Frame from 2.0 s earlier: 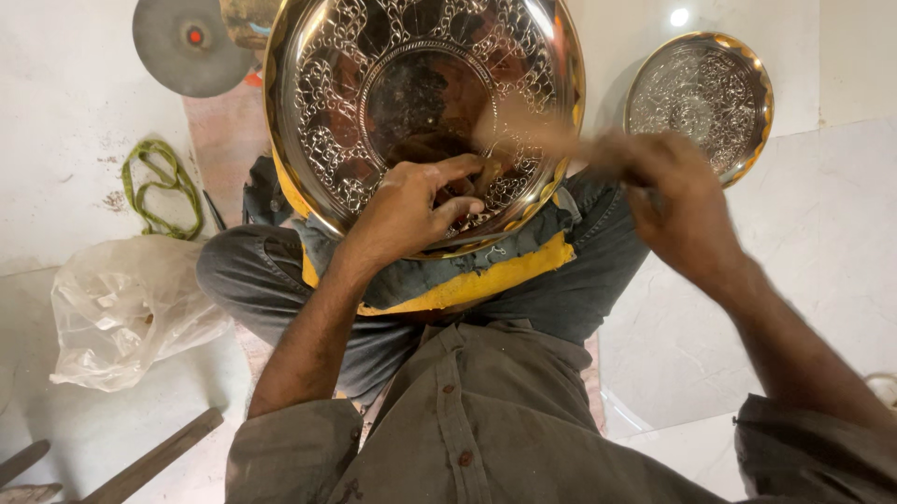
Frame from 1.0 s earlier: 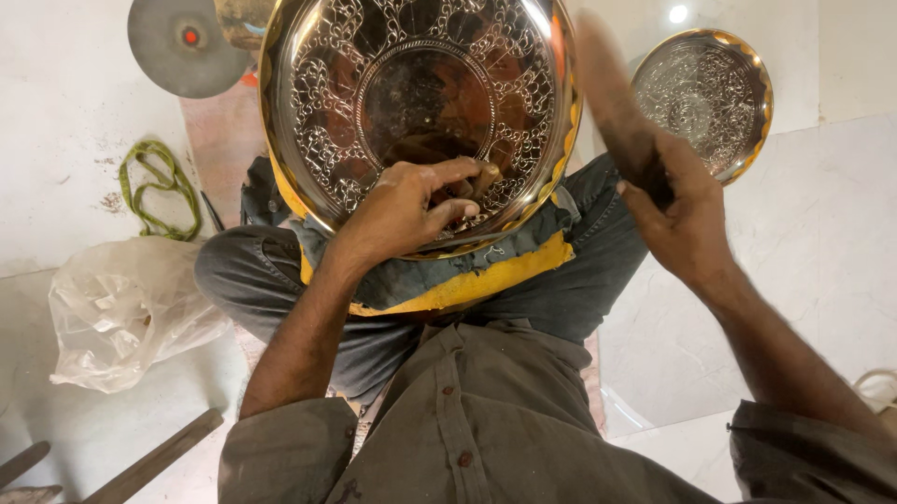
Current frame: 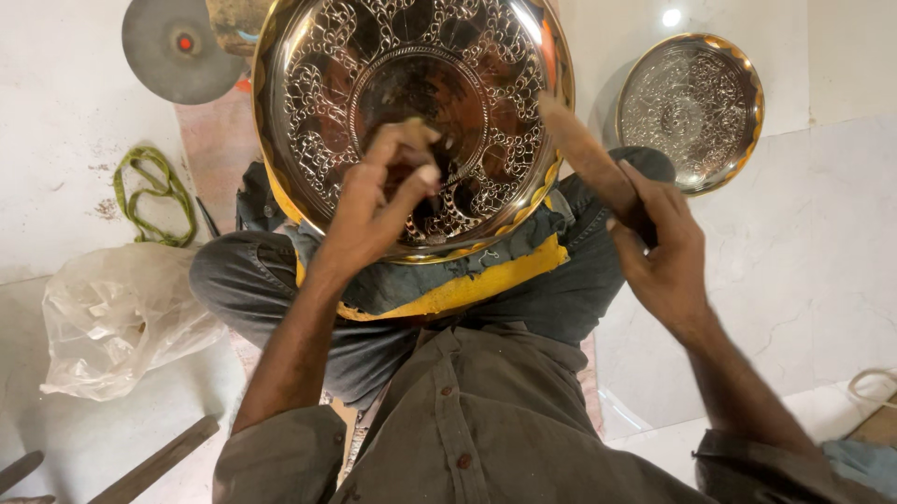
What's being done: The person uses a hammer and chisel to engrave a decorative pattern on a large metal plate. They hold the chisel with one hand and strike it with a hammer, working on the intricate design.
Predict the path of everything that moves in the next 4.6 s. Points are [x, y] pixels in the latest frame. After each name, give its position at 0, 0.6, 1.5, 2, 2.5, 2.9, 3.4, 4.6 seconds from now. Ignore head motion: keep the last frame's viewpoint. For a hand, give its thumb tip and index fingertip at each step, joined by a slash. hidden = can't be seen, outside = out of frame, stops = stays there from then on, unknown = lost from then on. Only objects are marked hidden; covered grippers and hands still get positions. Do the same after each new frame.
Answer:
wooden mallet stick: [600, 168] [584, 184] [604, 214] [577, 210] [568, 200] [555, 194] [545, 205] [558, 211]
small metal chisel: [419, 140] [384, 164] [478, 198] [480, 199] [476, 203] [483, 204] [480, 210] [488, 212]
left hand: [436, 173]/[430, 153] [405, 189]/[377, 169] [466, 226]/[485, 184] [472, 230]/[478, 198] [464, 230]/[483, 197] [466, 231]/[487, 196] [468, 233]/[492, 193] [465, 232]/[500, 197]
right hand: [614, 225]/[625, 170] [578, 243]/[598, 197] [580, 278]/[605, 227] [585, 267]/[602, 212] [585, 260]/[598, 202] [583, 254]/[595, 192] [583, 255]/[599, 196] [586, 267]/[600, 212]

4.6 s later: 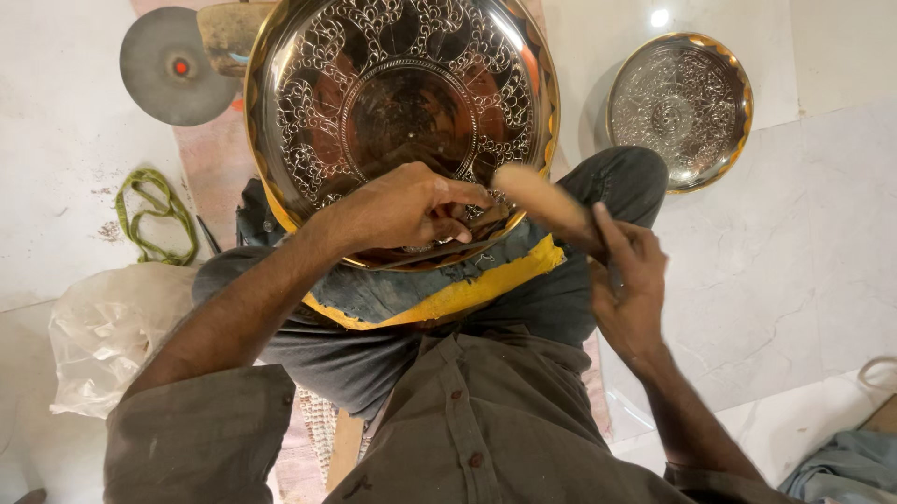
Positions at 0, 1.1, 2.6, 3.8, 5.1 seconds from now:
wooden mallet stick: [556, 213] [575, 190] [540, 180] [597, 184] [506, 157]
small metal chisel: [486, 217] [468, 194] [474, 202] [481, 207] [418, 191]
left hand: [465, 238]/[497, 202] [455, 221]/[472, 178] [463, 227]/[486, 184] [464, 233]/[490, 193] [433, 216]/[419, 180]
right hand: [587, 267]/[598, 212] [587, 252]/[600, 190] [566, 238]/[576, 178] [574, 249]/[593, 192] [589, 201]/[562, 149]

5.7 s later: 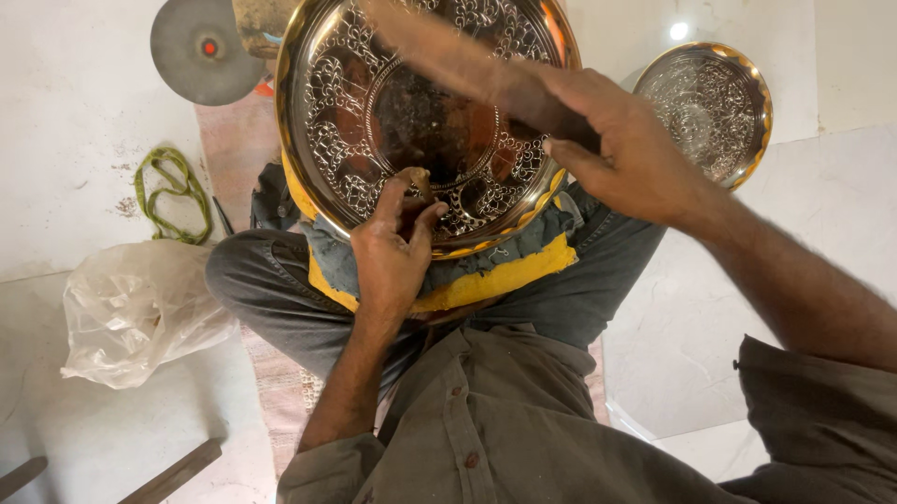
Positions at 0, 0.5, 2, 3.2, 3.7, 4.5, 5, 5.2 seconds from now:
wooden mallet stick: [484, 76] [479, 82] [502, 118] [519, 148] [535, 164] [532, 168] [526, 180] [567, 172]
small metal chisel: [421, 185] [423, 183] [429, 189] [390, 173] [477, 180] [480, 190] [477, 197] [486, 191]
left hand: [428, 211]/[418, 170] [432, 210]/[422, 168] [437, 214]/[427, 176] [419, 195]/[394, 152] [462, 206]/[487, 161] [466, 213]/[494, 172] [469, 212]/[494, 174] [467, 214]/[484, 180]
right hand: [551, 147]/[519, 74] [545, 152]/[510, 88] [575, 173]/[544, 117] [591, 192]/[573, 136] [591, 217]/[587, 161] [587, 235]/[589, 176] [585, 236]/[599, 179] [574, 243]/[595, 181]

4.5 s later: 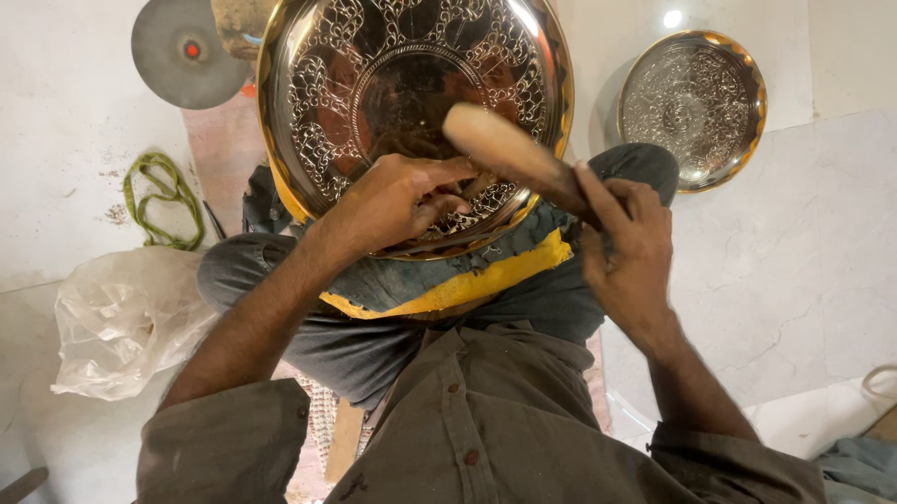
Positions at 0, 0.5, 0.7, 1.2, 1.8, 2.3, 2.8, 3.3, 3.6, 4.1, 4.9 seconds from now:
wooden mallet stick: [527, 162] [521, 175] [562, 166] [517, 174] [529, 173] [532, 175] [546, 177] [622, 184] [552, 167] [500, 134] [445, 142]
small metal chisel: [475, 186] [472, 193] [481, 187] [474, 195] [479, 189] [480, 191] [486, 188] [488, 191] [442, 153] [417, 174] [418, 186]
left hand: [462, 210]/[489, 167] [465, 209]/[489, 170] [463, 211]/[479, 176] [461, 206]/[492, 168] [462, 210]/[490, 172] [467, 211]/[493, 169] [466, 210]/[494, 174] [464, 207]/[501, 175] [453, 182]/[462, 147] [436, 191]/[417, 154] [435, 190]/[415, 159]
right hand: [584, 228]/[584, 169] [582, 229]/[595, 172] [571, 236]/[591, 174] [581, 235]/[593, 176] [578, 238]/[579, 177] [576, 237]/[580, 180] [577, 243]/[591, 189] [585, 242]/[616, 185] [590, 233]/[592, 171] [586, 159]/[548, 115] [546, 141]/[480, 103]

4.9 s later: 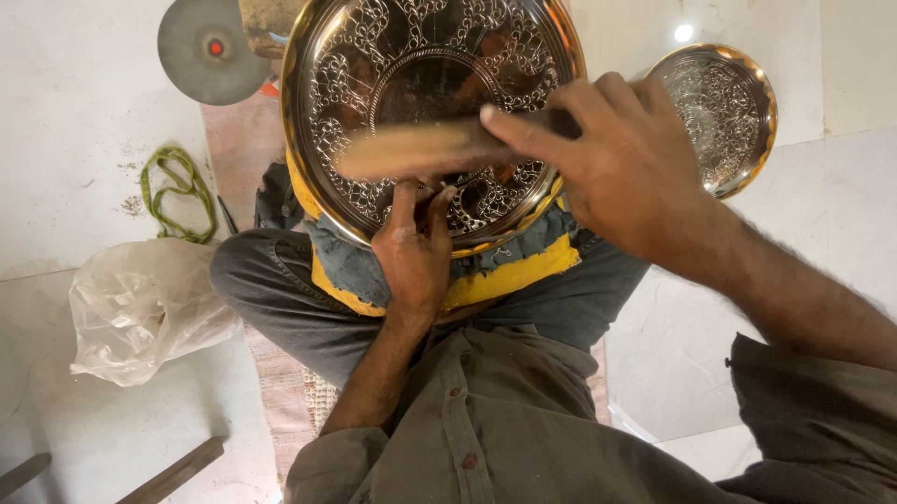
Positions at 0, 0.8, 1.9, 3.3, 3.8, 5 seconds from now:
wooden mallet stick: [455, 146] [455, 148] [454, 142] [465, 150] [487, 131] [499, 117]
small metal chisel: [426, 189] [429, 187] [434, 180] [441, 183] [447, 174] [445, 177]
left hand: [443, 193]/[425, 162] [442, 193]/[428, 165] [442, 196]/[429, 159] [449, 195]/[444, 156] [448, 200]/[447, 157] [448, 201]/[449, 163]
right hand: [555, 148]/[491, 109] [557, 153]/[496, 122] [558, 161]/[508, 117] [560, 174]/[536, 114] [565, 177]/[551, 108] [567, 183]/[563, 116]

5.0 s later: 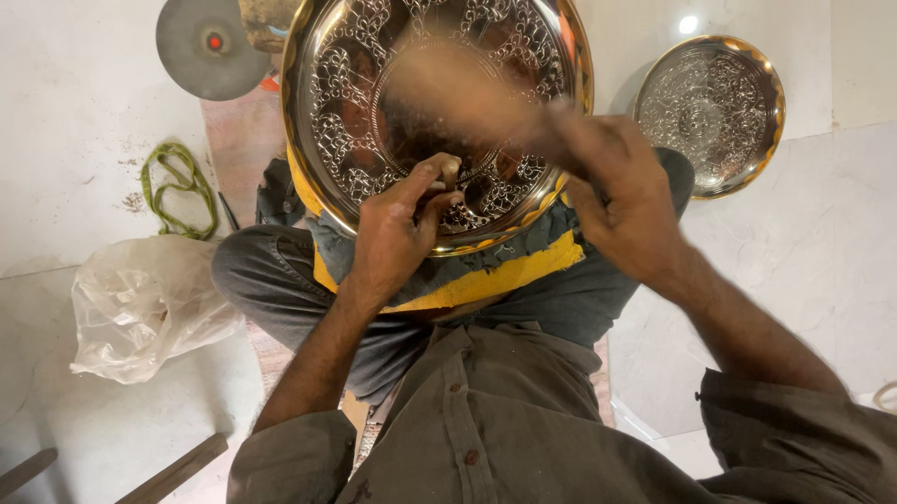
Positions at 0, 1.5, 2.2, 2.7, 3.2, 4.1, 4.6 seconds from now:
wooden mallet stick: [502, 112] [568, 99] [577, 100] [566, 110] [513, 131] [558, 125] [608, 113]
small metal chisel: [447, 172] [463, 168] [457, 170] [461, 166] [464, 169] stops
left hand: [450, 197]/[451, 158] [451, 195]/[465, 154] [447, 198]/[458, 155] [454, 195]/[462, 149] [454, 195]/[465, 158] stops
right hand: [571, 178]/[567, 110] [570, 190]/[572, 127] [575, 196]/[591, 124] [583, 195]/[592, 120] [581, 206]/[572, 140] [566, 209]/[582, 137] [566, 210]/[585, 138]

